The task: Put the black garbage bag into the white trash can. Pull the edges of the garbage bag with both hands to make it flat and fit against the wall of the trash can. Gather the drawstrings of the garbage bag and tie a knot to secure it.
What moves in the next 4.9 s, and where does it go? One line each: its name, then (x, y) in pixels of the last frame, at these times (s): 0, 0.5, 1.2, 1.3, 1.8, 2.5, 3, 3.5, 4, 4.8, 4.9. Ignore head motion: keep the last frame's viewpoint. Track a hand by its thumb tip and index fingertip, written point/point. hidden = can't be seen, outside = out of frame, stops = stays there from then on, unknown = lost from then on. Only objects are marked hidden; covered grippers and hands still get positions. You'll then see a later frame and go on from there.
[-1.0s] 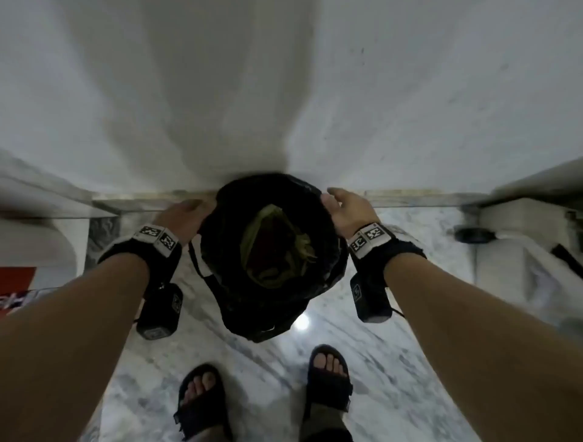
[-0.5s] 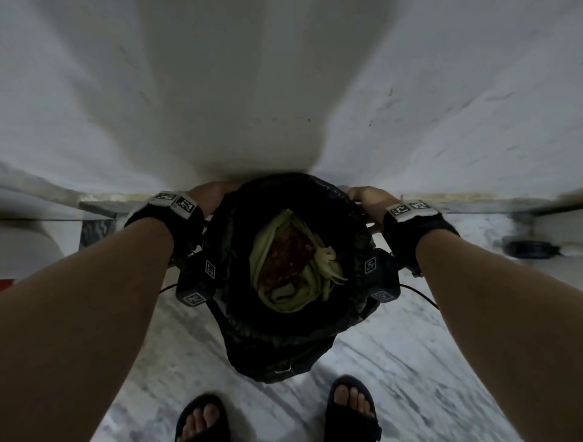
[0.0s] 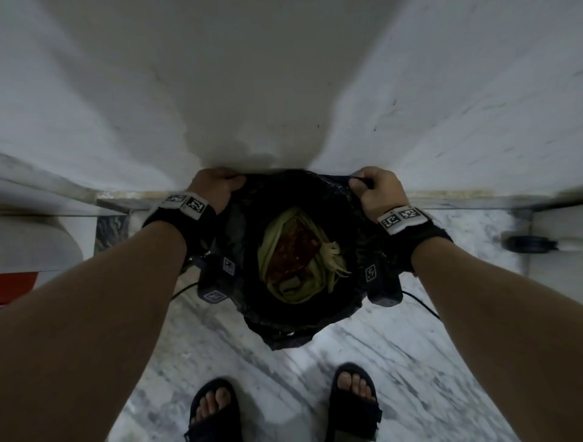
black drawstring garbage bag: (295, 255) (294, 275) (295, 284) (295, 281) (320, 241) (328, 243) (323, 278) (326, 274) (312, 248) (315, 239) (314, 242)
left hand: (247, 176)/(244, 174) (216, 268)/(214, 256) (100, 314)/(96, 315) (92, 305)/(86, 306) (183, 128)/(184, 139) (224, 143)/(248, 145) (324, 190)/(338, 197) (333, 198)/(335, 199) (231, 181)/(228, 186) (234, 162)/(231, 158) (247, 154)/(248, 174)
right hand: (352, 180)/(349, 184) (350, 248)/(368, 246) (486, 310)/(498, 306) (499, 310)/(515, 314) (438, 180)/(437, 197) (502, 110)/(495, 109) (329, 207)/(284, 190) (349, 192)/(321, 186) (368, 200)/(408, 202) (407, 158)/(408, 157) (405, 163)/(402, 151)

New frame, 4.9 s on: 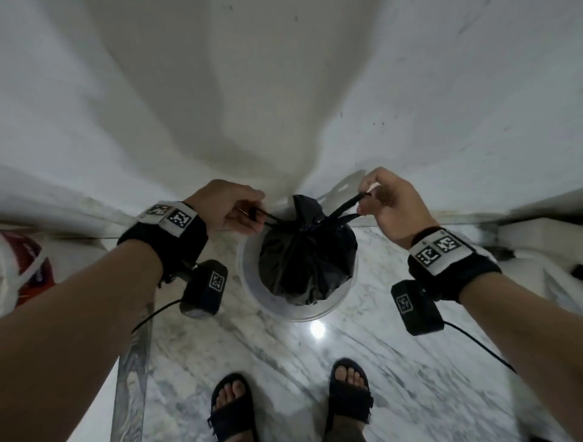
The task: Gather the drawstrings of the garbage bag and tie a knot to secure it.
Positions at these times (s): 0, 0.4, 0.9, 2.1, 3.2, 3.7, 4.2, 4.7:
black drawstring garbage bag: (308, 255) (301, 261) (297, 260) (296, 267) (300, 264) (302, 260) (299, 260) (300, 266)
left hand: (263, 200)/(264, 212) (260, 225)/(258, 227) (243, 234)/(231, 233) (309, 219)/(303, 226) (273, 220)/(271, 227) (267, 223)/(259, 230) (254, 231)/(246, 235) (261, 236)/(253, 243)
right hand: (366, 202)/(362, 195) (352, 226)/(344, 233) (332, 236)/(339, 236) (305, 236)/(287, 206) (328, 222)/(337, 228) (350, 217)/(361, 225) (362, 219)/(361, 226) (363, 215)/(362, 226)

